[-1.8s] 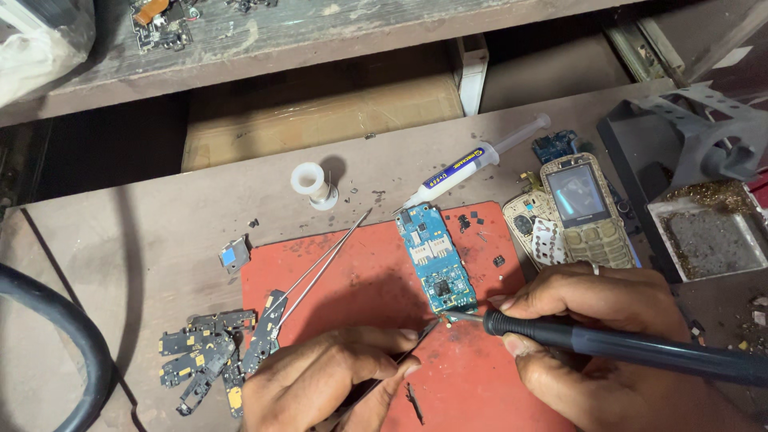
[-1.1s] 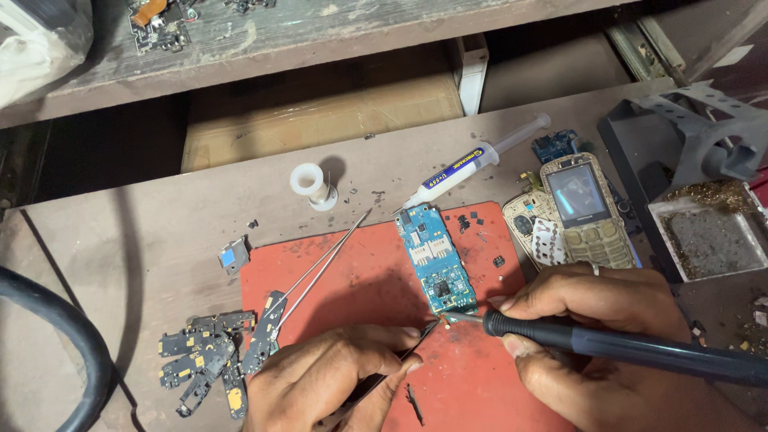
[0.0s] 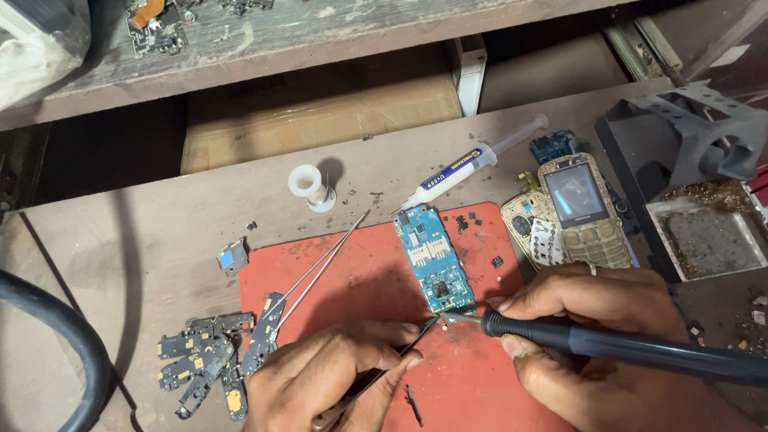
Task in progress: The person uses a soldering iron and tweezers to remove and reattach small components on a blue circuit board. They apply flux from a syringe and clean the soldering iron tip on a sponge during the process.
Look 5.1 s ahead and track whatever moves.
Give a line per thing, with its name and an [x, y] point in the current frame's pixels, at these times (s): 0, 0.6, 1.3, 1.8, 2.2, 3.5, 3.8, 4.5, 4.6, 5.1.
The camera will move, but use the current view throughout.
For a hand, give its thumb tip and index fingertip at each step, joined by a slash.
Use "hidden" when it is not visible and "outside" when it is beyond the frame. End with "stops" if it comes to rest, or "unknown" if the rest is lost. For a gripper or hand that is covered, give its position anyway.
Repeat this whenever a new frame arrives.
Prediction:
dark blue soldering iron: [595, 344] [597, 343] [597, 341] [599, 341] [596, 341] [690, 269] [712, 251] [751, 259] [751, 264] [761, 283]
metal tweezers: [377, 373] [377, 378] [378, 378] [378, 379] [378, 379] [361, 373] [367, 283] [460, 190] [487, 195] [512, 202]
left hand: [411, 354]/[388, 365] [405, 354]/[389, 364] [404, 355]/[387, 365] [402, 356]/[386, 367] [405, 354]/[386, 367] [404, 346]/[373, 356] [415, 278]/[391, 264] [451, 225]/[455, 199] [477, 223]/[481, 191] [492, 230]/[519, 216]
right hand: [531, 352]/[520, 318] [535, 355]/[522, 331] [532, 351]/[517, 318] [533, 350]/[519, 312] [533, 351]/[517, 317] [638, 254]/[611, 267] [660, 225]/[636, 263] [716, 234]/[669, 221] [717, 237]/[672, 222] [725, 254]/[677, 236]

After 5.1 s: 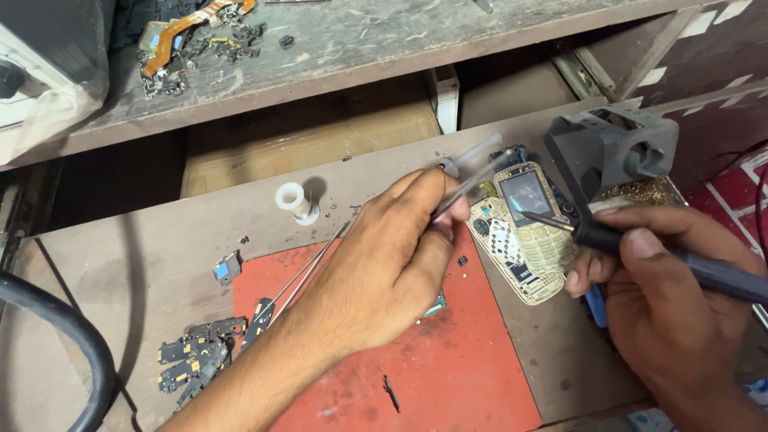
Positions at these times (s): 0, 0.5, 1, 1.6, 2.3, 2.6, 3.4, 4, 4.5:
dark blue soldering iron: [667, 260] [705, 252] [684, 260] [658, 277] stops
metal tweezers: [451, 199] [479, 266] [445, 279] [432, 300] [407, 270] [410, 294] [447, 307] [442, 310] [450, 313]
left hand: [437, 224]/[458, 211] [437, 267]/[485, 252] [407, 286]/[431, 268] [410, 307]/[431, 288] [393, 283]/[406, 268] [379, 295]/[412, 278] [400, 307]/[446, 288] [391, 302]/[440, 293] [397, 304]/[442, 291]
right hand: [638, 238]/[601, 226] [688, 226]/[650, 219] [667, 234]/[632, 224] [632, 251]/[609, 237] [643, 249]/[619, 229] stops

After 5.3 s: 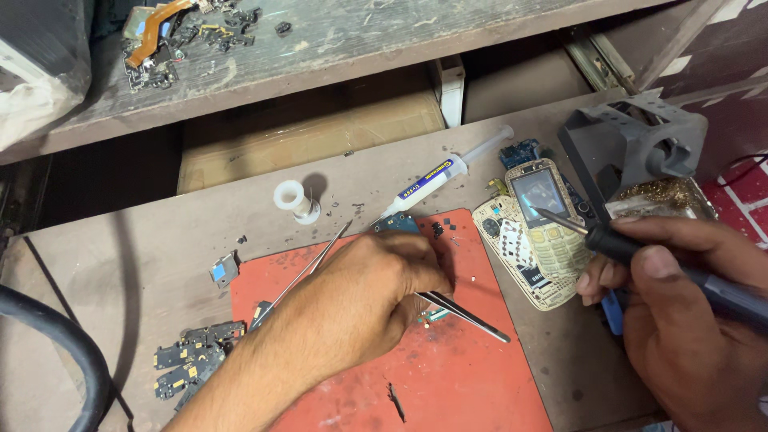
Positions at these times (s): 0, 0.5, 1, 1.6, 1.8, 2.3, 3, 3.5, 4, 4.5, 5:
dark blue soldering iron: [677, 278] [675, 278] [653, 288] [631, 294] stops
metal tweezers: [456, 310] [456, 309] [456, 312] [457, 316] [456, 316] [455, 310] [459, 301] [457, 306] [456, 311] [452, 316] [458, 288]
left hand: [397, 306]/[447, 292] [398, 304]/[447, 289] [392, 308]/[443, 291] [397, 302]/[441, 289] [397, 300]/[442, 291] [398, 303]/[442, 290] [408, 298]/[439, 285] [401, 296]/[441, 286] [400, 300]/[437, 291] [396, 301]/[434, 298] [421, 298]/[432, 289]
right hand: [650, 253]/[623, 235] [649, 253]/[621, 234] [615, 267]/[591, 249] [588, 273]/[568, 251] stops

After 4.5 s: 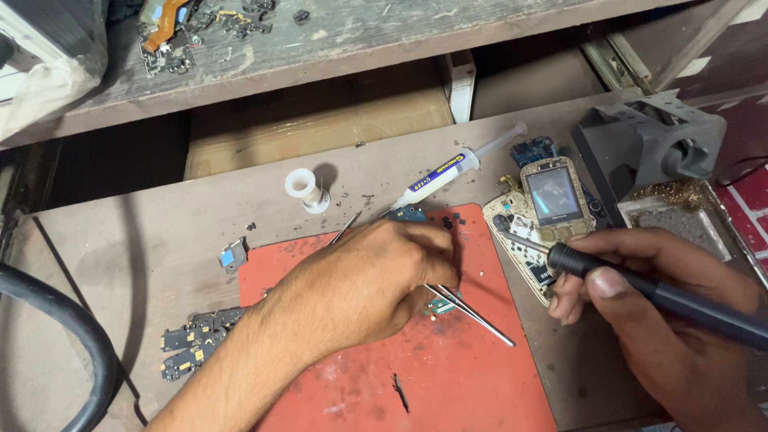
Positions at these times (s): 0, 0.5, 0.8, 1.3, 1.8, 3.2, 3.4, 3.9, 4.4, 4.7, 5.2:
metal tweezers: [463, 310] [469, 281] [473, 278] [475, 281] [471, 291] [436, 289] [430, 284] [429, 288] [437, 303] [436, 321] [436, 325]
left hand: [406, 293]/[445, 290] [431, 290]/[442, 282] [436, 292]/[451, 283] [432, 296]/[446, 289] [431, 294]/[441, 294] [437, 298]/[459, 280] [427, 293]/[454, 277] [427, 297]/[456, 281] [410, 292]/[452, 287] [419, 294]/[454, 288] [428, 296]/[454, 284]

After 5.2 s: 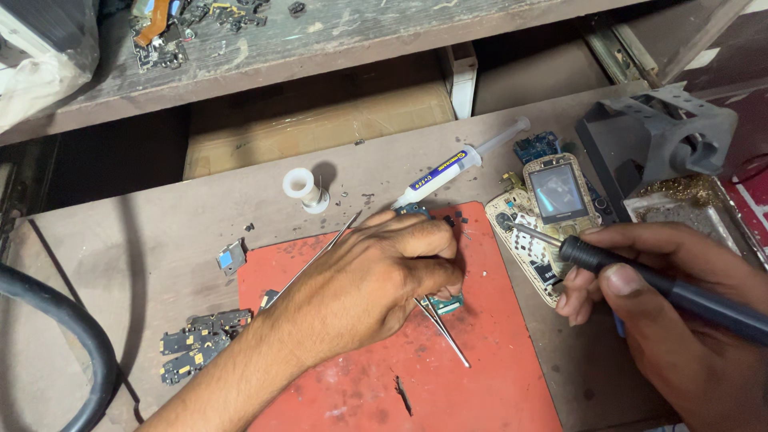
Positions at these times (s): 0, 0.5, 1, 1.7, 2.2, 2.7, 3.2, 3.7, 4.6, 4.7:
metal tweezers: [438, 325] [436, 327] [428, 338] [429, 317] [435, 320] [422, 330] [426, 331] [421, 317] [438, 345] [438, 344]
left hand: [430, 296]/[456, 284] [427, 298]/[457, 286] [414, 302]/[454, 293] [415, 291]/[456, 290] [406, 296]/[459, 294] [414, 298]/[450, 293] [401, 295]/[446, 288] [400, 286]/[448, 285] [405, 303]/[450, 288] [405, 302]/[453, 291]

